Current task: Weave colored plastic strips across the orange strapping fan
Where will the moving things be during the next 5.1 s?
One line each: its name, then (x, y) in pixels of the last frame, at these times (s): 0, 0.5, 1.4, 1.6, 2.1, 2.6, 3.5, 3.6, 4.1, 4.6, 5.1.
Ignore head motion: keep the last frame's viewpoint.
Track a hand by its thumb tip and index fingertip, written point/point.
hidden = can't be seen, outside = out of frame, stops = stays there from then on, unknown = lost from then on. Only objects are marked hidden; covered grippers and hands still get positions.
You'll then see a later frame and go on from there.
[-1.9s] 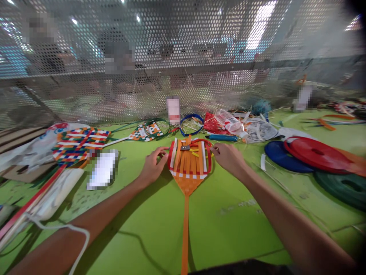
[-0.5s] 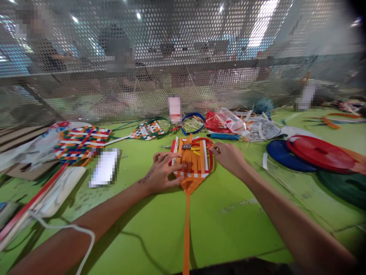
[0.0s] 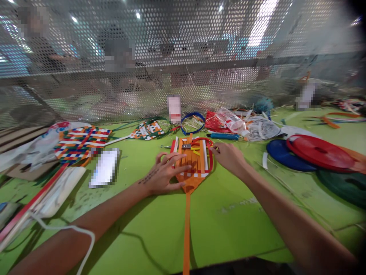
green plastic strip: hidden hidden hidden hidden hidden hidden (154, 99) (154, 95) (162, 74) (217, 137) (252, 130)
left hand: (185, 184)/(191, 168) (185, 186)/(193, 168) (185, 184)/(193, 169) (185, 182)/(193, 167) (187, 190)/(206, 184) unknown
right hand: (213, 148)/(213, 152) (212, 148)/(214, 153) (212, 148)/(213, 152) (212, 148)/(213, 152) (212, 148)/(213, 152) (213, 147)/(213, 150) (209, 144)/(208, 146) (204, 146)/(202, 147) (200, 166)/(183, 148) (212, 139)/(209, 140) (245, 120)/(225, 129)

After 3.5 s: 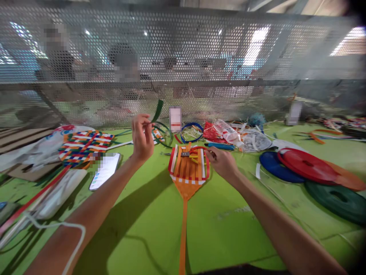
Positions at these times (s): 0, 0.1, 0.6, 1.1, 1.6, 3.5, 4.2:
green plastic strip: (160, 111) (161, 108) (171, 97) (214, 146) (243, 142) (209, 179) (206, 184)
left hand: (152, 127)/(151, 124) (158, 128)/(157, 125) (179, 140)/(171, 140) (199, 154)/(198, 155) (178, 139)/(180, 140) (207, 195)/(206, 184) (207, 196)/(208, 182)
right hand: (206, 152)/(205, 155) (202, 155)/(200, 156) (198, 172)/(183, 156) (209, 148)/(206, 149) (238, 133)/(221, 140) (210, 166)/(212, 167) (211, 169)/(206, 169)

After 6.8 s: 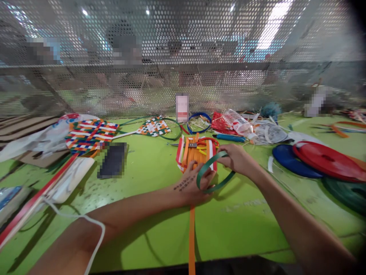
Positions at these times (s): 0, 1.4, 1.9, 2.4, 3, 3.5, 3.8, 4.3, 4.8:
green plastic strip: (200, 176) (196, 174) (199, 168) (200, 170) (198, 167) (199, 171) (202, 170) (203, 166) (232, 139)
left hand: (213, 188)/(214, 177) (218, 190)/(221, 174) (215, 186)/(220, 175) (217, 185)/(222, 170) (217, 181)/(214, 174) (215, 179)/(214, 173) (216, 180)/(213, 175) (216, 181)/(214, 173) (219, 183)/(214, 174)
right hand: (218, 158)/(220, 160) (219, 155)/(223, 157) (219, 156)/(222, 157) (218, 156)/(223, 158) (216, 161)/(219, 163) (212, 163)/(220, 162) (214, 159)/(221, 159) (212, 158)/(218, 158) (240, 129)/(238, 132)

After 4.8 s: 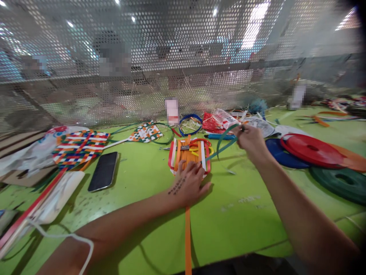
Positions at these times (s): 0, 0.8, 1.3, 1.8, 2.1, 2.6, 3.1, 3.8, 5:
green plastic strip: (221, 139) (271, 151) (270, 152) (270, 152) (270, 153) (266, 153) (258, 150) (254, 148) (262, 150)
left hand: (212, 184)/(207, 176) (209, 181)/(207, 171) (210, 181)/(207, 169) (209, 181)/(210, 169) (210, 182)/(209, 172) (211, 182)/(208, 173) (210, 181)/(207, 176) (208, 183)/(206, 177) (205, 176)/(204, 174)
right hand: (227, 129)/(226, 132) (207, 151)/(208, 153) (206, 152)/(208, 153) (204, 152)/(207, 154) (207, 156)/(212, 157) (208, 172)/(215, 173) (205, 174)/(213, 175) (204, 175)/(213, 175) (205, 163)/(199, 164)

